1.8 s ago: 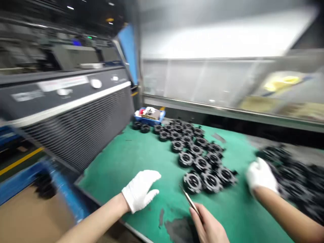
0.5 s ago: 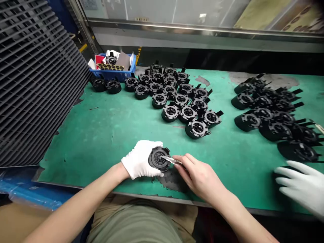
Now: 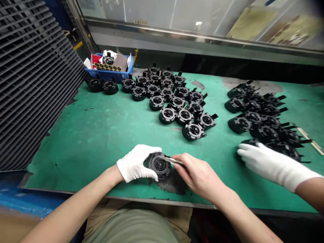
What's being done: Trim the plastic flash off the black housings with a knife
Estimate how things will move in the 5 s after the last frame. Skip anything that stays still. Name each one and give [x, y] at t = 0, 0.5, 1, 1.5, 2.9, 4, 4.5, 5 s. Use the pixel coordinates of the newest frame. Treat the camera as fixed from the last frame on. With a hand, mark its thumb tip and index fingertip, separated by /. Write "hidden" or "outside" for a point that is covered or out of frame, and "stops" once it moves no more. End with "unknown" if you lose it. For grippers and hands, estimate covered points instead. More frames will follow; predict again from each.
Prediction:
black round plastic housing: [159, 165] [156, 165] [156, 165] [156, 165] [148, 168] [149, 168] [148, 165] [151, 170]
slim metal trimming knife: [174, 161] [171, 160] [166, 161] [165, 162] [156, 167] [156, 167] [163, 165] [162, 177]
left hand: [160, 182]/[159, 151] [160, 178]/[163, 150] [162, 189]/[161, 146] [162, 190]/[162, 148] [156, 186]/[154, 159] [157, 187]/[154, 159] [158, 189]/[150, 156] [159, 195]/[145, 168]
right hand: [176, 166]/[172, 161] [176, 161]/[172, 157] [169, 160]/[169, 159] [173, 161]/[169, 161] [175, 174]/[159, 164] [170, 167]/[158, 163] [170, 170]/[166, 163] [167, 187]/[165, 179]

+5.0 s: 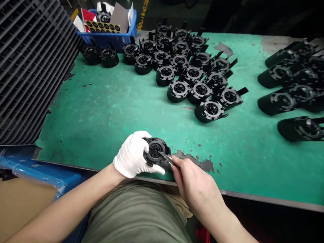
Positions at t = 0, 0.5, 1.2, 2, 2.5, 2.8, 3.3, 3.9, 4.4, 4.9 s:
black round plastic housing: [157, 151] [156, 151] [157, 152] [157, 151] [157, 149] [156, 148] [156, 147] [154, 145] [152, 148] [152, 150]
slim metal trimming knife: [169, 159] [167, 158] [169, 157] [174, 160] [175, 152] [167, 142] [165, 144] [179, 141] [171, 148] [168, 147]
left hand: [165, 176]/[151, 149] [165, 172]/[152, 142] [166, 176]/[157, 139] [165, 176]/[158, 137] [156, 164]/[160, 132] [151, 154]/[159, 133] [151, 154]/[158, 135] [147, 147]/[154, 130] [156, 167]/[146, 138] [157, 166]/[157, 136]
right hand: [174, 169]/[173, 161] [170, 166]/[170, 162] [172, 164]/[170, 160] [176, 167]/[175, 164] [182, 158]/[177, 153] [176, 141]/[170, 139] [175, 142]/[169, 141] [185, 145]/[182, 139] [181, 157]/[172, 144] [187, 159]/[172, 144]

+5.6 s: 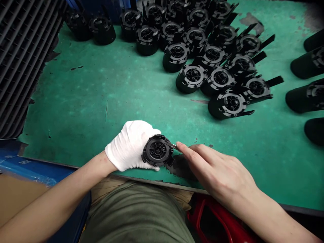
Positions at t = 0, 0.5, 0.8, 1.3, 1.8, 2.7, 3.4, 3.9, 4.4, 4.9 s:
black round plastic housing: [158, 151] [158, 150] [158, 151] [158, 150] [157, 150] [157, 150] [165, 147] [161, 146] [162, 147] [163, 148]
slim metal trimming knife: [174, 146] [173, 146] [173, 147] [171, 145] [170, 145] [169, 146] [193, 154] [190, 153] [179, 147] [178, 144]
left hand: [165, 175]/[159, 138] [166, 174]/[158, 140] [166, 174]/[158, 139] [165, 173]/[158, 139] [165, 171]/[158, 140] [164, 166]/[160, 141] [161, 159]/[168, 134] [162, 169]/[162, 163] [167, 173]/[166, 129] [169, 158]/[167, 136]
right hand: [198, 159]/[181, 144] [201, 159]/[180, 144] [201, 164]/[179, 145] [202, 162]/[179, 145] [199, 161]/[177, 143] [199, 156]/[175, 142] [201, 167]/[193, 149] [201, 166]/[194, 148] [194, 160]/[184, 143] [204, 165]/[185, 142]

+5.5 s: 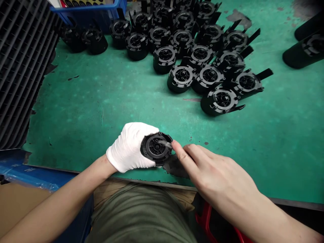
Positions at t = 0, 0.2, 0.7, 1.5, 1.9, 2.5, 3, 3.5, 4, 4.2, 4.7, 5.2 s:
black round plastic housing: [157, 148] [156, 147] [157, 148] [157, 146] [160, 153] [161, 157] [162, 158] [162, 157] [159, 152] [152, 141] stops
slim metal trimming knife: [169, 144] [169, 146] [185, 155] [185, 163] [181, 150] [176, 157] [175, 156] [176, 155] [198, 154] [187, 145] [169, 134] [167, 133]
left hand: [163, 157]/[161, 136] [163, 157]/[161, 136] [166, 165]/[159, 136] [167, 167]/[157, 135] [163, 174]/[147, 159] [174, 174]/[163, 149] [171, 175]/[160, 147] [172, 176]/[160, 151] [162, 163]/[165, 131] [148, 149]/[152, 118] [145, 145]/[152, 123] [158, 164]/[152, 122]
right hand: [199, 162]/[176, 143] [196, 161]/[176, 145] [193, 167]/[186, 151] [190, 172]/[183, 156] [188, 157]/[182, 144] [196, 171]/[181, 152] [199, 176]/[181, 152] [203, 170]/[181, 151] [203, 163]/[197, 144] [192, 152]/[184, 138] [174, 138]/[173, 132] [172, 136]/[170, 130]

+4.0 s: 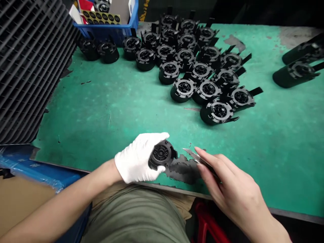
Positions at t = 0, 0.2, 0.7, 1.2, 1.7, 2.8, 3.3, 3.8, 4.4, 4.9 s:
black round plastic housing: [161, 155] [156, 144] [154, 143] [154, 144] [154, 144] [154, 144] [153, 142] [154, 142] stops
slim metal trimming knife: [197, 159] [187, 150] [172, 139] [170, 138] [166, 136] [163, 135] [161, 135] [161, 134] stops
left hand: [164, 166]/[168, 136] [151, 152]/[157, 124] [149, 148]/[157, 128] [160, 166]/[157, 127] [161, 165]/[157, 127] [161, 163]/[158, 129] [163, 164]/[160, 130] unknown
right hand: [201, 168]/[197, 150] [192, 157]/[185, 144] [176, 143]/[175, 137] [174, 141]/[173, 136] [171, 139]/[170, 134] [173, 138]/[171, 137] [171, 142]/[164, 140] unknown

